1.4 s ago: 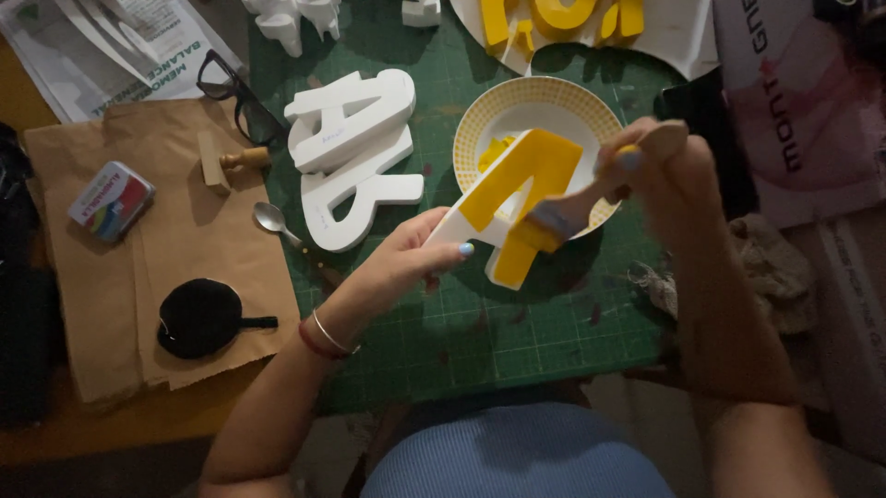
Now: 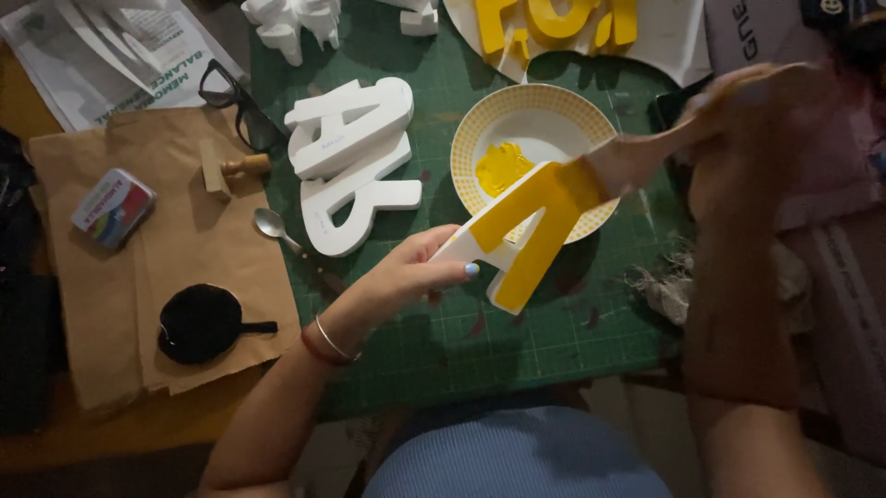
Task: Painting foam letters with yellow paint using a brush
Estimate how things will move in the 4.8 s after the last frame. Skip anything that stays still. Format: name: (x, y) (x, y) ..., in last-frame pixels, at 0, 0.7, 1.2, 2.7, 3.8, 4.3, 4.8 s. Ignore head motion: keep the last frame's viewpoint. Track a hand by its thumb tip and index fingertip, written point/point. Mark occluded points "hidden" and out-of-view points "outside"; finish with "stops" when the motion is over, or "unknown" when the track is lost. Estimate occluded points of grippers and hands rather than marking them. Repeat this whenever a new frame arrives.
yellow and white foam letter A: (522, 231) (522, 234) (521, 231) (460, 168) (446, 162) (447, 168) (457, 170)
wooden-handled paintbrush: (678, 138) (692, 127) (672, 132) (637, 189) (567, 137) (560, 141) (581, 173)
left hand: (473, 273)/(487, 254) (472, 271)/(486, 257) (472, 272)/(488, 255) (431, 233)/(420, 183) (419, 228)/(409, 180) (434, 228)/(411, 184) (436, 238)/(421, 187)
right hand: (719, 84)/(718, 101) (749, 75)/(733, 101) (733, 80)/(707, 106) (700, 151)/(714, 162) (593, 117)/(590, 117) (575, 124)/(573, 120) (623, 154)/(619, 145)

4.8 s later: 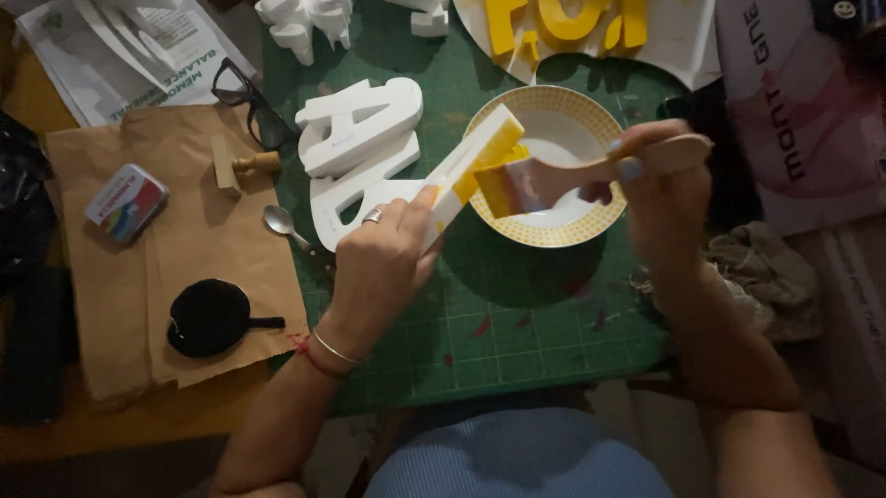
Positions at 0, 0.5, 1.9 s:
wooden-handled paintbrush: (588, 173) (573, 180) (657, 133)
right hand: (631, 155)/(627, 146) (608, 167)/(607, 153) (717, 147)/(675, 137)

